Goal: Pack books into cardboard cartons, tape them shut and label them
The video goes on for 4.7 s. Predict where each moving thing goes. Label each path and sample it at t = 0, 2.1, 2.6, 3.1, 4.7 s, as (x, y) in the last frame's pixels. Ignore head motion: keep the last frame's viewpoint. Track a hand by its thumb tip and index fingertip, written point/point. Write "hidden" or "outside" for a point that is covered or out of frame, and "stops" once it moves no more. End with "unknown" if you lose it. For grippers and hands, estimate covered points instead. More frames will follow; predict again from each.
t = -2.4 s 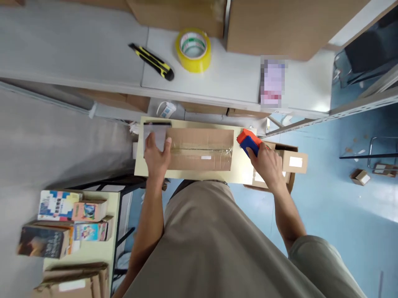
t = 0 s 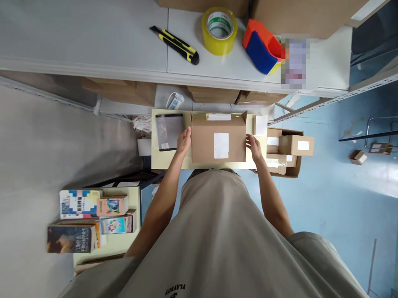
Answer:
brown cardboard carton: (218, 139) (218, 128) stops
dark plastic-wrapped book: (170, 132) (171, 132) (169, 132) (152, 125) (221, 137)
left hand: (192, 124)/(194, 130) (158, 138)/(155, 137) (158, 137)/(158, 139) (140, 128)/(141, 128) (211, 134)/(216, 131)

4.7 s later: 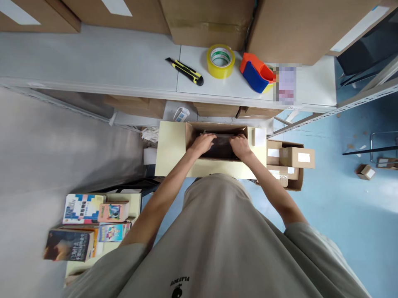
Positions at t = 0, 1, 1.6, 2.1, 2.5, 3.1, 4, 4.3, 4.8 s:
orange and blue tape dispenser: (257, 73) (257, 73) (257, 73) (257, 73) (257, 73) (257, 73) (235, 108) (218, 135) (200, 154)
dark plastic-wrapped book: (220, 146) (212, 139) (212, 139) (212, 139) hidden hidden hidden hidden hidden
left hand: (213, 144)/(217, 142) (193, 145)/(190, 134) (208, 149)/(199, 134) (200, 143)/(195, 127) (197, 141)/(198, 137) (194, 137)/(199, 135) (219, 132)/(220, 129) (211, 149)/(211, 148) (183, 140)/(191, 144)
right hand: (233, 143)/(229, 141) (234, 148)/(238, 128) (245, 142)/(256, 125) (236, 142)/(243, 129) (238, 141)/(238, 139) (240, 139)/(238, 138) (230, 119)/(235, 114) (211, 146)/(216, 142) (196, 163)/(209, 159)

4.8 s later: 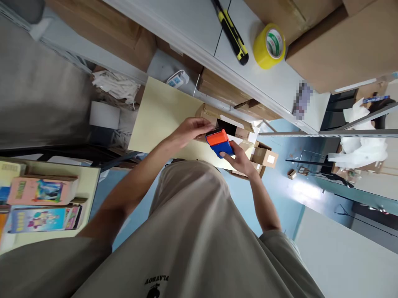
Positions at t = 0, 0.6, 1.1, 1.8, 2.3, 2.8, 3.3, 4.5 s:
brown cardboard carton: (225, 126) (225, 126) (225, 126) (220, 132) (224, 133) (223, 131) stops
orange and blue tape dispenser: (220, 143) (233, 139) (224, 120) (228, 120) (228, 122) (238, 133) (232, 135) (253, 139)
left hand: (216, 126)/(211, 130) (196, 120)/(192, 124) (196, 119)/(193, 123) (210, 134)/(206, 108) (214, 131)/(208, 121) (202, 130)/(204, 118) (202, 121)/(199, 123) (199, 120)/(199, 122)
right hand: (219, 153)/(225, 150) (225, 141)/(244, 147) (214, 119)/(231, 125) (217, 118)/(232, 120) (219, 121)/(233, 121) (228, 135)/(241, 137) (224, 135)/(230, 132) (247, 138)/(249, 142)

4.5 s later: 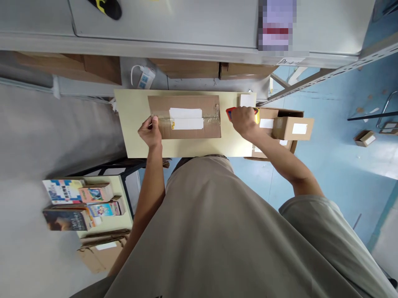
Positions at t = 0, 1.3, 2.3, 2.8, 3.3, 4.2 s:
brown cardboard carton: (185, 118) (173, 126) (181, 124) (188, 124) (192, 124) (192, 121)
orange and blue tape dispenser: (239, 114) outside (223, 9) stops
left hand: (155, 116)/(160, 117) (189, 94)/(185, 59) (159, 119)/(157, 128) (170, 142)/(169, 137) (175, 145)/(171, 139) unknown
right hand: (227, 116)/(235, 119) (217, 18)/outside (217, 119)/(218, 116) (220, 147)/(220, 148) (227, 141)/(226, 139) (245, 115)/(241, 115)

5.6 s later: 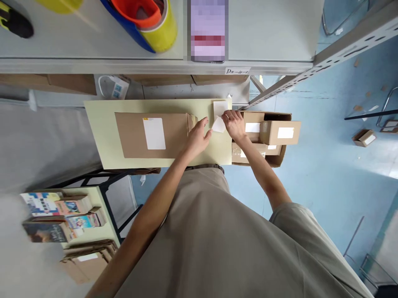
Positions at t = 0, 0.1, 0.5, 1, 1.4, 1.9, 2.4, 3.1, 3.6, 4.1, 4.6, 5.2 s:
white shipping label: (219, 124) (219, 121) (220, 114) (222, 132) (224, 137) (216, 150) (192, 152) (128, 162) (64, 168) (43, 176) (67, 173) (63, 173)
left hand: (210, 130)/(210, 117) (214, 131)/(212, 118) (210, 129)/(212, 119) (212, 136)/(216, 124) (215, 140)/(218, 123) (200, 141)/(207, 147) (173, 159)/(175, 156) (101, 173)/(110, 170) (51, 178)/(69, 175) (43, 182)/(55, 180) (46, 167)/(62, 159) (26, 196)/(48, 189)
right hand: (224, 117)/(219, 117) (225, 114)/(219, 111) (223, 118)/(217, 118) (223, 145)/(218, 146) (224, 154)/(221, 154) (222, 137)/(227, 139) (193, 138)/(204, 138) (121, 144)/(141, 143) (46, 175)/(70, 166) (18, 190)/(46, 178) (42, 174)/(80, 166) (60, 165)/(92, 158)

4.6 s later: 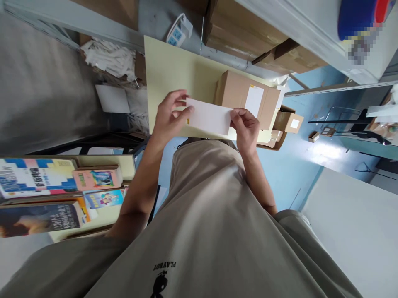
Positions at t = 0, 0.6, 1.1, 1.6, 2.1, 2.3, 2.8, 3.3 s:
white shipping label: (209, 117) (219, 114) (216, 115) (214, 131) (204, 119) (202, 124) (213, 119) (221, 119)
left hand: (198, 105)/(194, 101) (201, 129)/(196, 129) (203, 131)/(197, 131) (207, 130)/(203, 130) (207, 130)/(203, 130) (195, 123)/(193, 124) (92, 57)/(97, 81) (139, 52)/(135, 61)
right hand: (231, 109)/(225, 112) (237, 104)/(232, 106) (234, 105)/(231, 107) (206, 130)/(206, 130) (208, 129)/(207, 130) (214, 126)/(211, 129) (221, 123)/(221, 126) (231, 124)/(230, 127)

